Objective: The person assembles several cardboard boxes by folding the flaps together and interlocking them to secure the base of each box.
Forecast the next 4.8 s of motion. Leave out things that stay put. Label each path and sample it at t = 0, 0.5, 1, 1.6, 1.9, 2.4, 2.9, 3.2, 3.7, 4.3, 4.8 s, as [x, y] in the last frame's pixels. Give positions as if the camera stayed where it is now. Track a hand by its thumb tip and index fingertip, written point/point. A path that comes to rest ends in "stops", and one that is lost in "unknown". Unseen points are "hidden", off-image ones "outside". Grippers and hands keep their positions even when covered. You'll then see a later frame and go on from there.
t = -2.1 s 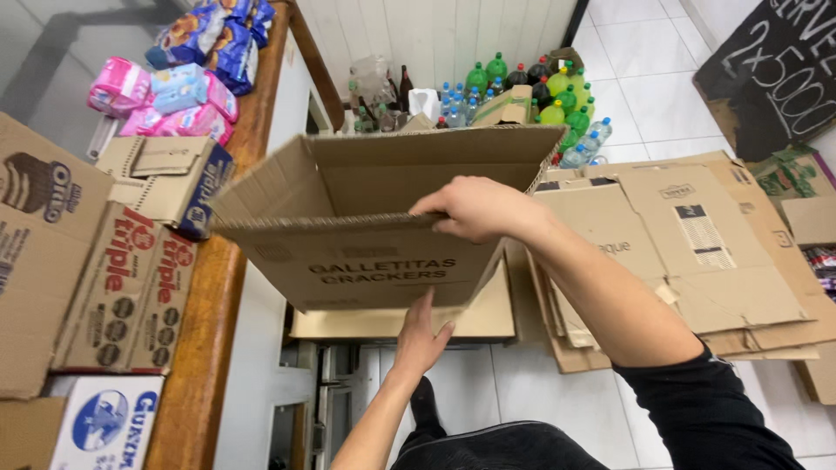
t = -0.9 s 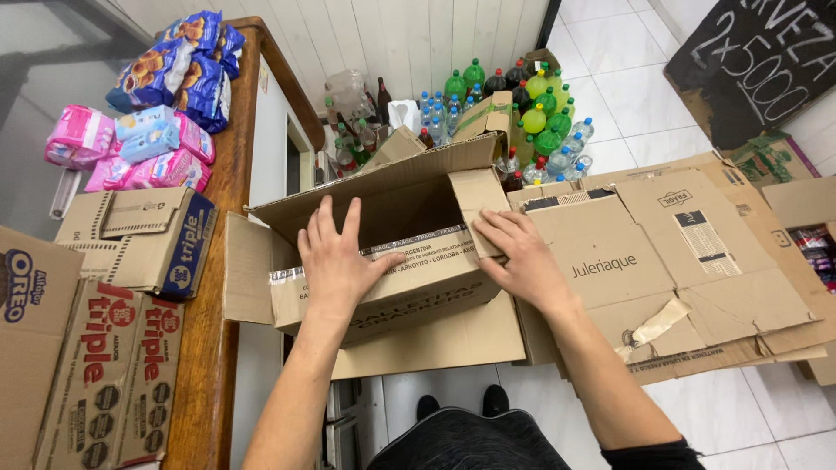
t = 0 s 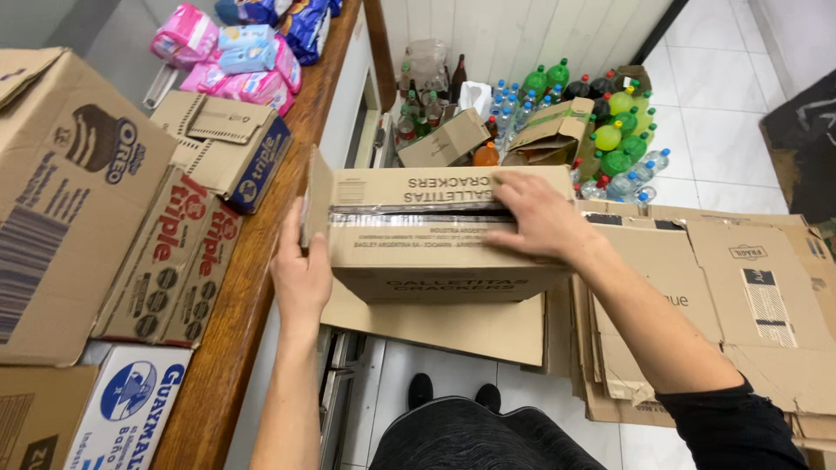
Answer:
Galletitas Crackers cardboard box: [444, 228] [460, 235] [466, 232] [470, 232] [472, 230] [473, 255] [476, 253] [494, 160] [462, 195] [461, 261] [459, 244]
left hand: [322, 237]/[299, 193] [325, 263]/[346, 227] [354, 251]/[368, 222] [395, 245]/[408, 229] [401, 234]/[388, 187] [390, 243]/[344, 209] [362, 217]/[349, 215] [310, 221]/[337, 223] [378, 280]/[360, 243] [382, 300]/[371, 287] [458, 273]/[457, 244]
right hand: [481, 241]/[491, 199] [405, 286]/[399, 224] [406, 297]/[400, 266] [406, 294]/[390, 250] [403, 289]/[396, 244] [560, 219]/[602, 198] [576, 227]/[603, 210] [684, 254]/[641, 250] [583, 267]/[567, 264] [615, 307]/[597, 270] [586, 283]/[582, 279]

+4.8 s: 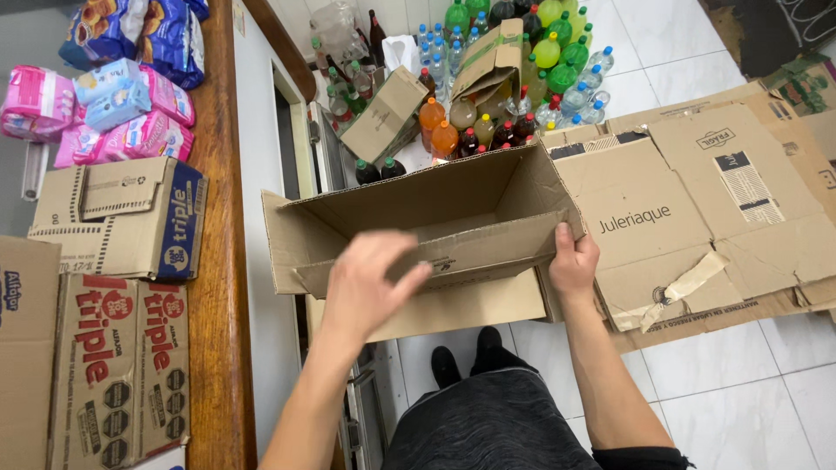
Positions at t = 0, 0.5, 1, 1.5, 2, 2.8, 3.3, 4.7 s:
Galletitas Crackers cardboard box: [425, 228] [407, 228] [420, 234] [416, 235] [413, 225] [429, 226] [419, 225] [358, 375]
left hand: [428, 274]/[417, 242] [424, 247]/[398, 169] [349, 246]/[301, 193] [283, 262]/[284, 225] [271, 287]/[294, 238] [354, 250]/[351, 227] [371, 256]/[344, 214] outside
right hand: [562, 227]/[558, 223] [513, 254]/[520, 215] [513, 241]/[489, 174] [468, 260]/[434, 221] [378, 301]/[363, 248] [373, 305]/[366, 261] [357, 288]/[347, 242] [356, 259]/[347, 257]

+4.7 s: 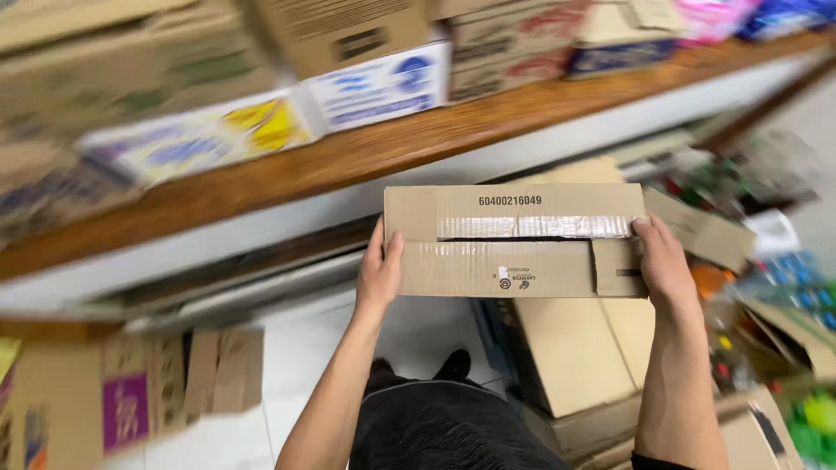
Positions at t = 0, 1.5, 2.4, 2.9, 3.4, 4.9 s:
Galletitas Crackers cardboard box: [513, 240] [269, 374] [252, 361] [254, 365] [254, 365] hidden
Juleriaque cardboard box: [725, 441] hidden hidden hidden hidden outside
left hand: [398, 235]/[386, 216] [256, 425]/[241, 448] [248, 402]/[239, 431] [313, 424]/[304, 430] [379, 440]/[375, 431] [744, 458]/[767, 422]
right hand: [640, 221]/[625, 213] [284, 333]/[272, 306] [260, 315]/[245, 296] [390, 357]/[390, 345] [452, 402]/[463, 410] outside

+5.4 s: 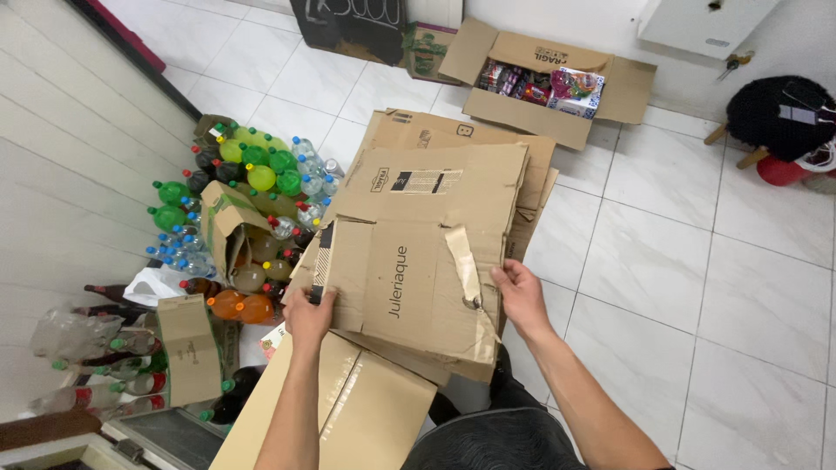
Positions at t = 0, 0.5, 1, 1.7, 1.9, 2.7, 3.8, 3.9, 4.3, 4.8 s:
Juleriaque cardboard box: [415, 248] [365, 322] [327, 446] outside outside outside outside outside outside outside
strip of packing tape: [466, 277] [365, 325] outside hidden hidden hidden outside outside [199, 458] [230, 454]
left hand: [335, 290]/[313, 292] [348, 328]/[310, 289] [283, 461]/[267, 463] outside outside outside outside outside outside [239, 447]/[209, 447]
right hand: [493, 268]/[491, 261] [389, 288]/[382, 281] [302, 435]/[302, 431] outside outside outside/[203, 442] outside outside [233, 444]/[218, 441] [256, 422]/[260, 418]

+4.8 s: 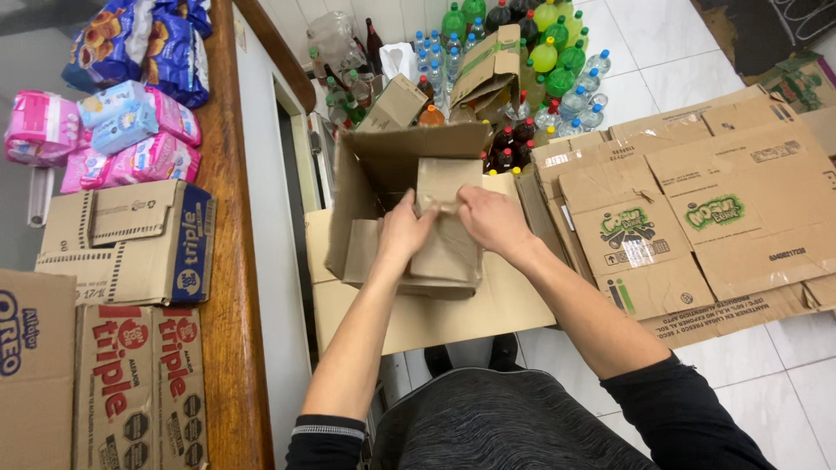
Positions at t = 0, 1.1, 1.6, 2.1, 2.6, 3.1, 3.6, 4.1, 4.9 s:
Juleriaque cardboard box: [408, 211] [401, 203] [397, 231] [407, 231] [413, 225] [407, 214] [408, 218] [420, 218] [428, 217]
strip of packing tape: [444, 205] [673, 198] [641, 212] stops
left hand: [438, 208]/[412, 189] [403, 247]/[381, 202] [324, 253]/[311, 215] [319, 264]/[339, 245] [331, 262]/[349, 246] [335, 269]/[356, 256] [345, 283]/[352, 242] [391, 222]/[380, 208] [406, 199]/[407, 180]
right hand: [465, 206]/[465, 207] [594, 176]/[601, 158] [404, 189]/[394, 174] [439, 204]/[403, 175] [439, 211]/[424, 202] [440, 174]/[433, 171] [404, 257]/[403, 218] [424, 279]/[428, 250] [421, 266]/[414, 237]

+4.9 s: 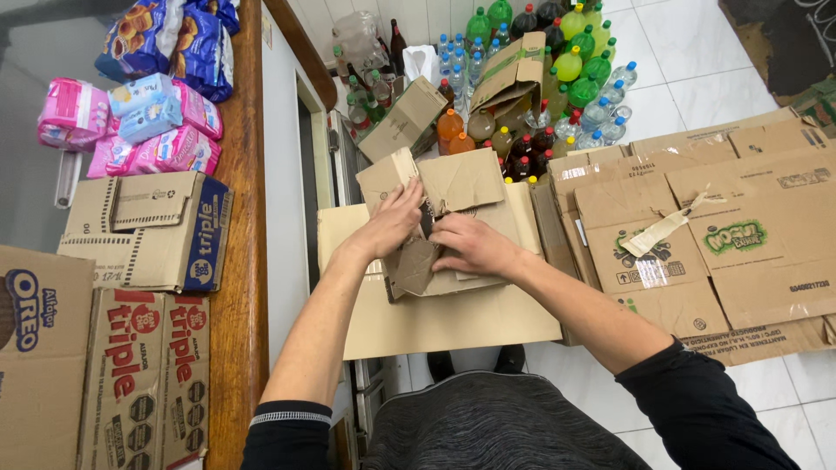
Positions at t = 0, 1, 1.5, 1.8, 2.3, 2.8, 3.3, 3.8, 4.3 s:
Juleriaque cardboard box: [441, 222] [451, 227] [454, 230] [460, 232] [453, 232] [446, 189] [445, 227] stops
left hand: [421, 203]/[423, 183] [444, 270]/[422, 238] [412, 263]/[392, 236] [415, 261]/[394, 237] [367, 237]/[369, 226] [389, 239]/[396, 235] [436, 266]/[397, 218] [418, 250]/[427, 197] [430, 244]/[419, 201]
right hand: [431, 270]/[427, 240] [448, 263]/[449, 239] [487, 222]/[524, 172] [495, 220]/[503, 215] [538, 197]/[519, 197] [532, 213]/[510, 205] [522, 234]/[518, 219] [503, 245]/[500, 215] [471, 258]/[477, 248]

